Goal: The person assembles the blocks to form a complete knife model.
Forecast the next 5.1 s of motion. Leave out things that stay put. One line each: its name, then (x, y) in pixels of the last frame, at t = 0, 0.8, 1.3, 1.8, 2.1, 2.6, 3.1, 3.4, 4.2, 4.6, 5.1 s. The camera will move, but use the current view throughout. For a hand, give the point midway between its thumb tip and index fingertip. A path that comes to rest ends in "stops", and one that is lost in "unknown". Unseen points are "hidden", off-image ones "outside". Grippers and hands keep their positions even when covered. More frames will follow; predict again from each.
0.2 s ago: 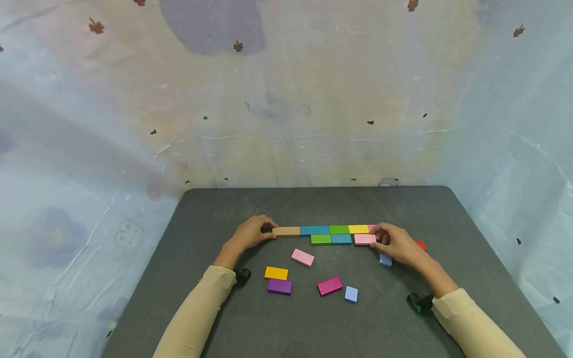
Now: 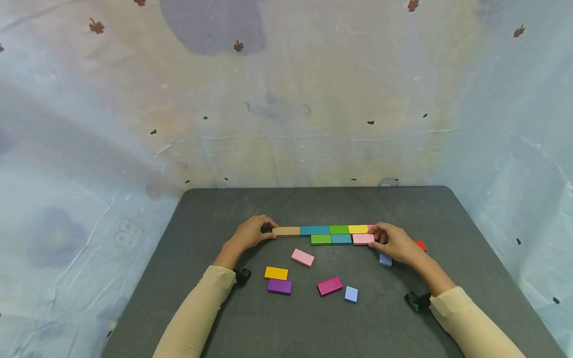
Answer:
light pink rectangular block: (303, 258) (303, 258) (303, 258) (303, 258) (303, 258) (303, 258) (303, 257) (303, 257) (312, 256) (323, 252) (342, 248)
right hand: (367, 240) (365, 240) (360, 237) (335, 249) (322, 254) (308, 261) (304, 264) (305, 264) (315, 258) (326, 255) (346, 252)

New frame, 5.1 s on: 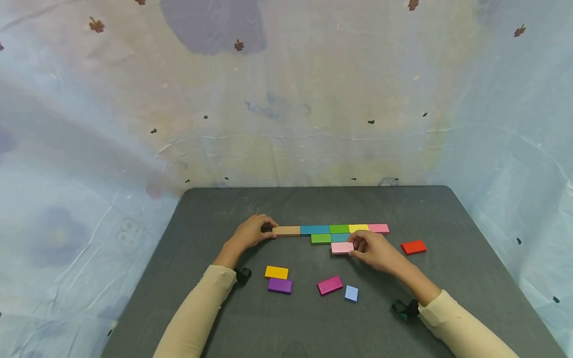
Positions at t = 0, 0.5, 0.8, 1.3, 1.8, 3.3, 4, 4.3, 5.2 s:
light pink rectangular block: (342, 248) (360, 248) stops
right hand: (346, 251) (364, 251) (368, 250) (369, 250) (369, 250) (357, 258) (334, 283) stops

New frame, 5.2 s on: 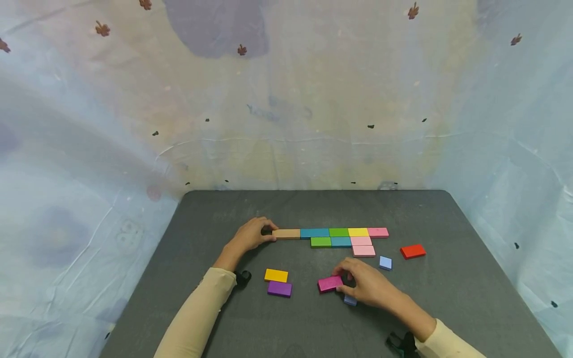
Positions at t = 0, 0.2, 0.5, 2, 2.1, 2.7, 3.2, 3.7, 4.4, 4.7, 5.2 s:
magenta rectangular block: (330, 283) (332, 278) (337, 266) (342, 250) stops
right hand: (332, 285) (335, 279) (339, 269) (345, 252) (345, 253) (345, 254) (345, 254) (338, 254) (301, 276) (290, 287) (284, 294)

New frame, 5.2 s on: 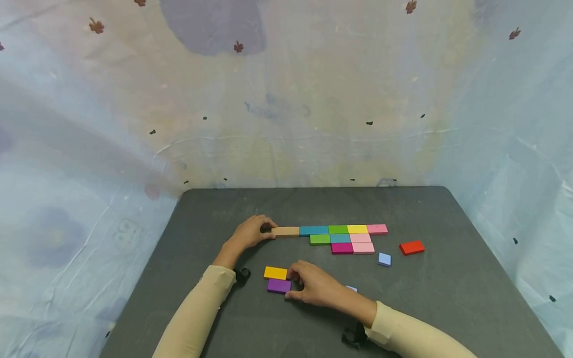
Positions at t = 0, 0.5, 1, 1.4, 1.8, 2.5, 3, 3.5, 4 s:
purple rectangular block: (279, 285) (279, 286) (282, 287) (286, 286) (295, 279) (313, 255) (317, 249) stops
right hand: (283, 291) (282, 292) (284, 291) (289, 289) (298, 280) (317, 258) (321, 251) stops

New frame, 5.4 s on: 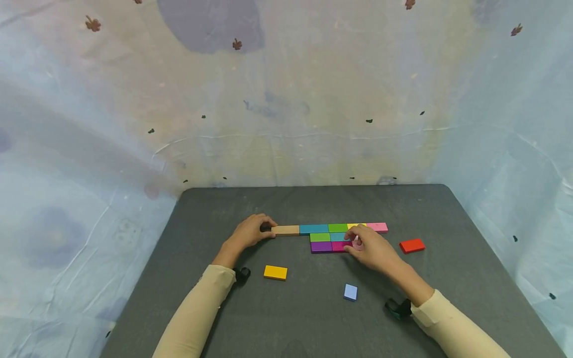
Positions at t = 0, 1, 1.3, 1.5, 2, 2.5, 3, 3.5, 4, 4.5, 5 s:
red rectangular block: (413, 246) (413, 246) (413, 246) (413, 246) (413, 247) (409, 243) (396, 241) (378, 243) (362, 249) (348, 255) (345, 255)
right hand: (342, 246) (400, 245) (409, 246) (411, 247) (412, 249) (408, 247) (395, 243) (377, 246) (361, 252) (348, 258) (343, 259)

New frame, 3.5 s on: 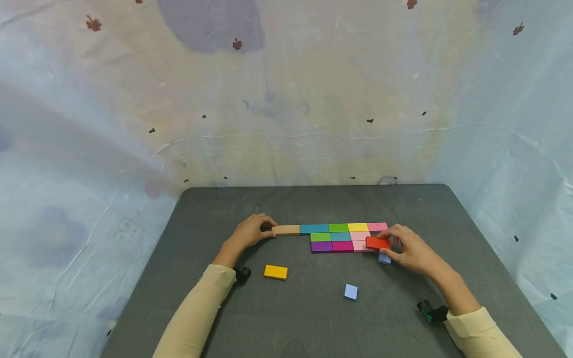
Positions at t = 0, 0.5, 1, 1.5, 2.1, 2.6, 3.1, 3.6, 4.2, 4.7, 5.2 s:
red rectangular block: (378, 243) (362, 248) (348, 255) stops
orange-yellow rectangular block: (276, 271) (276, 271) (276, 271) (276, 271) (276, 271) (276, 271) (276, 271) (276, 271) (276, 272) (277, 271) (289, 261)
right hand: (378, 246) (361, 251) (348, 258) (344, 258) (342, 259) (337, 256) (311, 257) (286, 271) (276, 276) (277, 275) (290, 265)

